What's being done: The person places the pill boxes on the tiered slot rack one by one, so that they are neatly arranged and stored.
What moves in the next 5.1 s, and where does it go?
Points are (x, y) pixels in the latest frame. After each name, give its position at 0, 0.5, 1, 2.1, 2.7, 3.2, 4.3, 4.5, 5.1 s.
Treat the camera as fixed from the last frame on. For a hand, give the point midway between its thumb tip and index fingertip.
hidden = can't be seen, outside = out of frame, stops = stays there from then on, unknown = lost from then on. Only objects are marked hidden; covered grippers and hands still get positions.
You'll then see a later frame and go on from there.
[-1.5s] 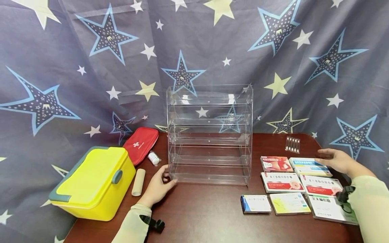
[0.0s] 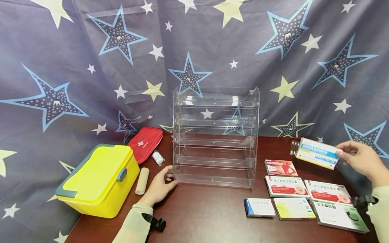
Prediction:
white, blue and yellow pill box: (318, 153) (301, 104) (238, 80) (194, 94) stops
right hand: (331, 149) (321, 104) (254, 78) (204, 84) (204, 85) (245, 98) (290, 160) (289, 163) (289, 168)

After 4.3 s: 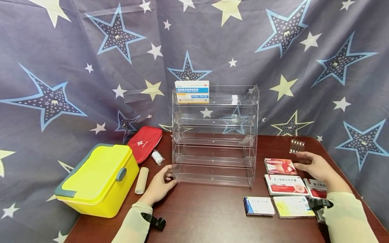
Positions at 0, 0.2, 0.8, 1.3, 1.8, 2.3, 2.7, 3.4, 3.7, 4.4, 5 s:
red pill box: (280, 167) (280, 167) (280, 167) (280, 167) (280, 167) (281, 166) (281, 165) (288, 154) (302, 119) (248, 71) (231, 90)
right hand: (290, 159) (288, 162) (289, 166) (289, 165) (287, 164) (285, 162) (285, 164) (295, 150) (313, 121) (260, 72) (240, 85)

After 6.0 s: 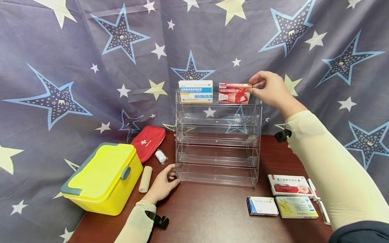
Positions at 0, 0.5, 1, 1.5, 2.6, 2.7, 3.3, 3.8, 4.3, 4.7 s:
white and red pill box: (314, 190) (314, 190) (314, 190) (334, 189) (334, 189) (334, 188) (333, 182) (326, 146) (244, 108) (210, 107)
right hand: (246, 86) (295, 122) (335, 176) (336, 184) (339, 185) (339, 184) (345, 178) (344, 147) (260, 103) (222, 102)

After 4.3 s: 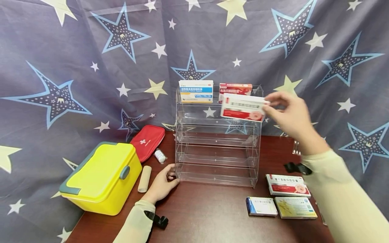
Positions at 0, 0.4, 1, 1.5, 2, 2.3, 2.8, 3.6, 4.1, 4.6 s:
white and red pill box: (244, 108) (210, 107) (197, 110) (196, 113) stops
right hand: (261, 103) (222, 102) (206, 105) (206, 108) (211, 108) (240, 118) (284, 162) (291, 180) (292, 182) (297, 177)

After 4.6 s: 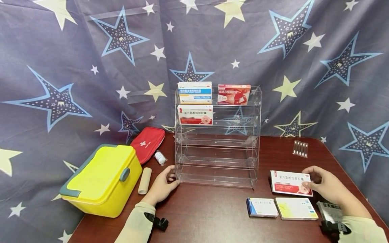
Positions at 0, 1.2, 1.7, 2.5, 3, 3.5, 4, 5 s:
white and red pill box: (292, 184) (279, 96) (238, 103) (233, 114) stops
white and green pill box: (330, 213) (330, 213) (330, 213) (330, 213) (330, 213) (330, 213) (330, 213) (343, 217)
right hand: (297, 178) (297, 100) (254, 99) (244, 107) (245, 109) (272, 121) (330, 186) (341, 207)

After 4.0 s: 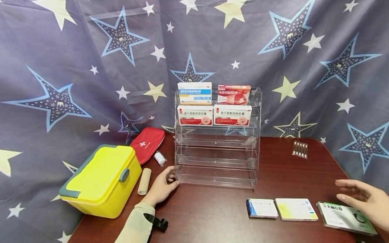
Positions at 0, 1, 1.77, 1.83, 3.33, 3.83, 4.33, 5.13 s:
white and green pill box: (345, 218) (345, 218) hidden hidden (306, 157) (225, 130) (199, 133) (196, 137)
right hand: (330, 187) (341, 208) unknown

